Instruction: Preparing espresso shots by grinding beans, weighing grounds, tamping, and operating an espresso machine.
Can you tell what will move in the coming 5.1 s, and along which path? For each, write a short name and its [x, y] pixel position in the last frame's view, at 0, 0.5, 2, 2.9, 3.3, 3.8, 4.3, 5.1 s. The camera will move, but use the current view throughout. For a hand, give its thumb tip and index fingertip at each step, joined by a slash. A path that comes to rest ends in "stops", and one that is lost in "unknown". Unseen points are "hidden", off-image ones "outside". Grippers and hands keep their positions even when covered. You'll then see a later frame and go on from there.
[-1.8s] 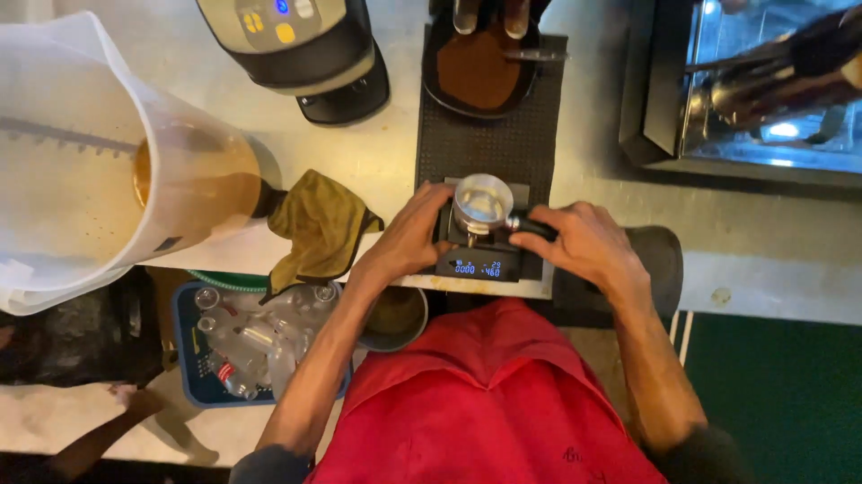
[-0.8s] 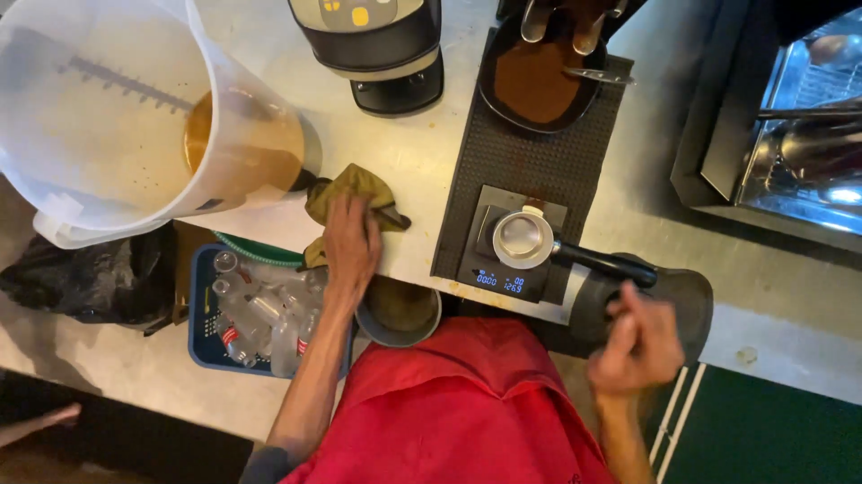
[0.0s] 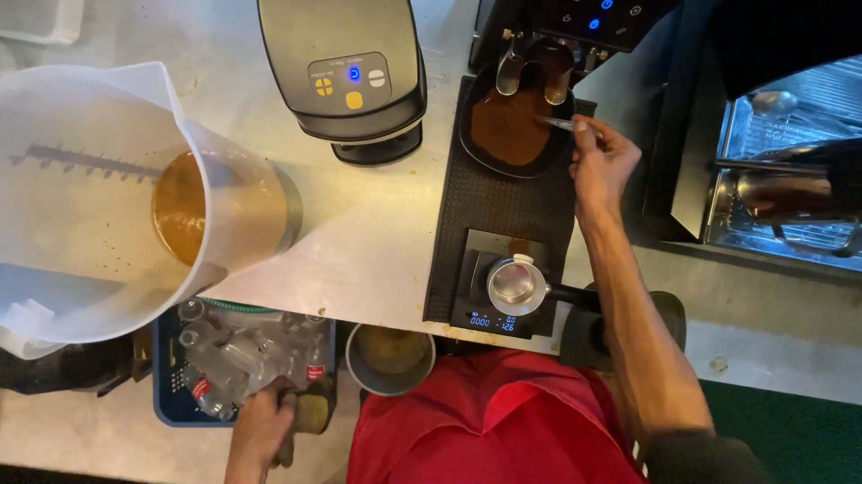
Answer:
olive-yellow cloth: [304, 407] [335, 257] [341, 262] stops
metal spoon: [562, 124] [555, 161] [595, 153] [576, 157] [573, 161] [606, 279] [537, 316] [543, 164]
left hand: [292, 393]/[302, 391] [407, 276]/[391, 232] [507, 380]/[494, 382] [436, 321]/[429, 274] [431, 319]/[430, 270] [462, 240]/[489, 191] [464, 267]/[483, 222] [414, 224]/[435, 186]
right hand: [577, 123]/[572, 119] [585, 152]/[576, 150] [629, 167]/[617, 156] [614, 174]/[603, 162] [615, 177]/[603, 165] [668, 315]/[653, 293] [567, 368]/[552, 357] [573, 162]/[562, 157]

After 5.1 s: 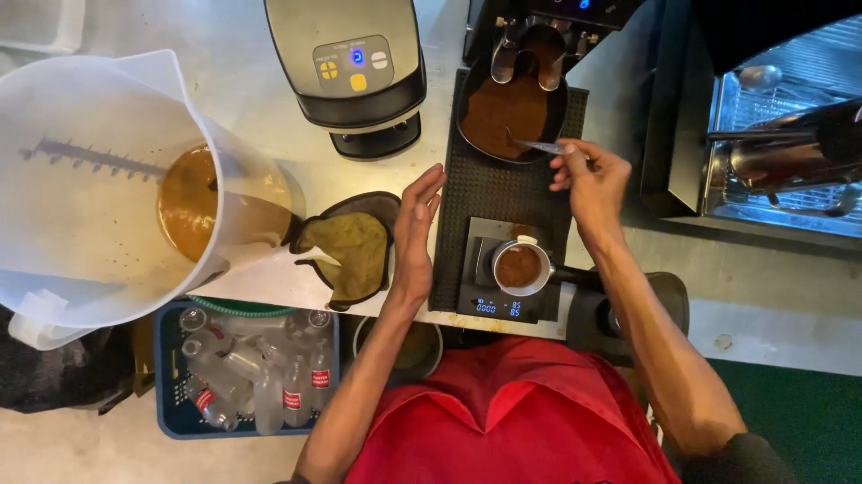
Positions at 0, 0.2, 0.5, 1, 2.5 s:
metal spoon: [541, 147] [563, 155] [589, 163] [591, 293] [581, 150]
left hand: [420, 204]/[438, 169] [423, 207]/[443, 173] [439, 188]/[460, 154] [472, 238]/[492, 203] [443, 228]/[447, 198]
right hand: [570, 144]/[559, 140] [600, 163]/[589, 158] [635, 183]/[623, 173] [638, 319]/[628, 302] [629, 174]/[618, 163]

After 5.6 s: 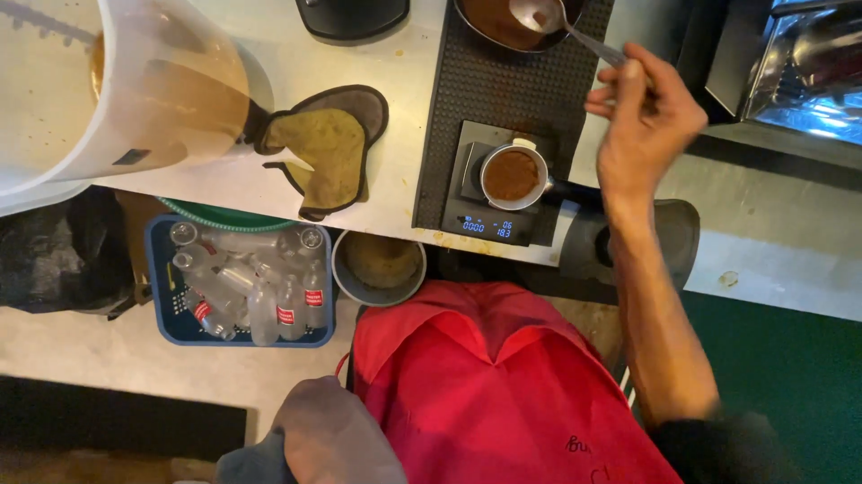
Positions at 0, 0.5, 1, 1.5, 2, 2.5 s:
steel portafilter with black handle: [547, 184] [547, 192] [672, 340] [645, 330] [601, 317] [592, 339]
metal spoon: [582, 39] [549, 21] stops
right hand: [627, 68]/[620, 50] [575, 218]/[579, 194] [672, 370]/[671, 350] [643, 363]/[640, 348] [591, 359]/[595, 349] [616, 350]/[668, 302]

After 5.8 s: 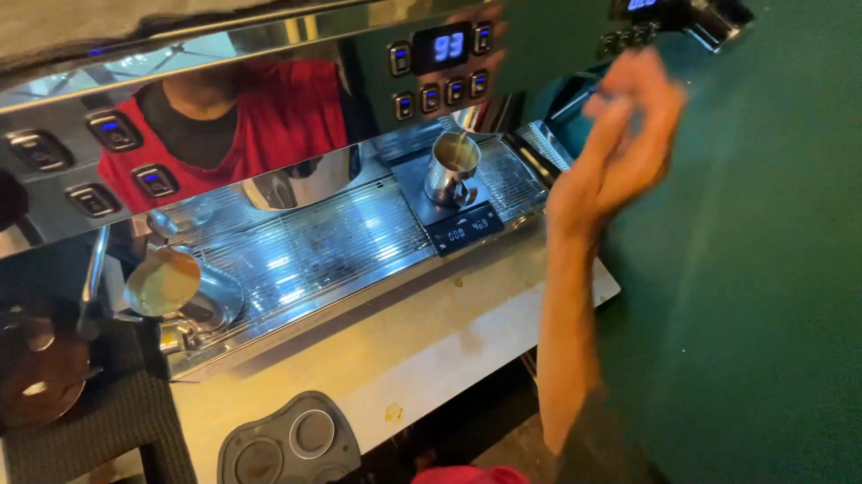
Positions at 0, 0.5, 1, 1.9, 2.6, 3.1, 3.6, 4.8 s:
round black coffee distributor with white logo: hidden hidden outside [254, 471] stops
right hand: [600, 125]/[609, 88] [630, 98]/[641, 56] outside outside/[222, 477] outside outside outside outside

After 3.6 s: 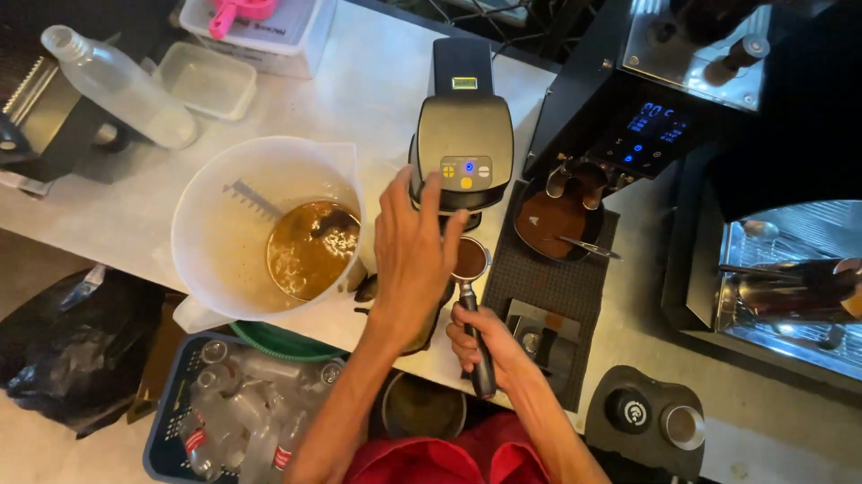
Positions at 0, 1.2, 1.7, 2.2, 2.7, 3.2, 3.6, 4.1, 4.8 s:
steel portafilter with black handle: [467, 285] [443, 239] [451, 237] [455, 233] [458, 237] [458, 240] [557, 392] outside outside
left hand: [471, 222]/[446, 179] [515, 256]/[503, 225] [486, 233]/[488, 178] [440, 337]/[426, 350] [423, 334]/[409, 353] [419, 322]/[414, 340] [594, 408]/[578, 360] outside outside
right hand: [453, 309]/[461, 326] [455, 273]/[460, 288] [446, 271]/[462, 284] [434, 241]/[450, 264] [434, 230]/[444, 251] [435, 236]/[442, 254] [539, 418]/[559, 443] outside outside

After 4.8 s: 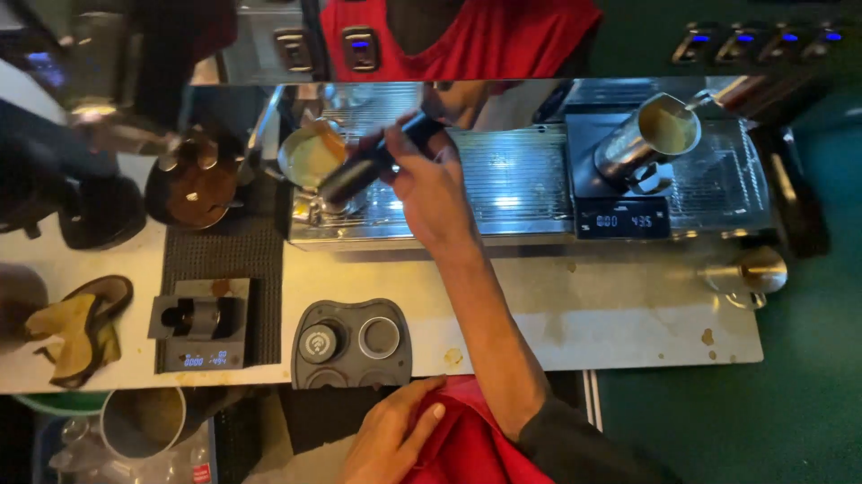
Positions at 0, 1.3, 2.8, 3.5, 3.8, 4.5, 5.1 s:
steel portafilter with black handle: [411, 134] [533, 157] [533, 157] [533, 157] [533, 157] hidden hidden
olive-yellow cloth: [67, 333] [67, 333] [67, 333] [67, 333] [67, 333] [67, 333] [6, 462]
flat black digital scale: [620, 191] [614, 199] [449, 202] [449, 202] [449, 202] [449, 202] hidden
small steel pitcher: [646, 142] [648, 147] [452, 156] [452, 156] [452, 156] [452, 156] hidden
steel portafilter with black handle: [776, 151] [776, 151] [776, 151] [641, 130] [642, 145] [486, 421] [194, 410]
left hand: [439, 406]/[444, 379] [578, 155]/[549, 151] [492, 384]/[496, 363] [512, 396]/[519, 377] [476, 388]/[483, 372] [86, 398]/[40, 386] outside
right hand: [400, 135]/[408, 128] [676, 181]/[660, 172] [836, 153]/[834, 119] [589, 145]/[592, 135] [581, 173]/[590, 165] [463, 433]/[435, 448] [168, 448]/[186, 440]

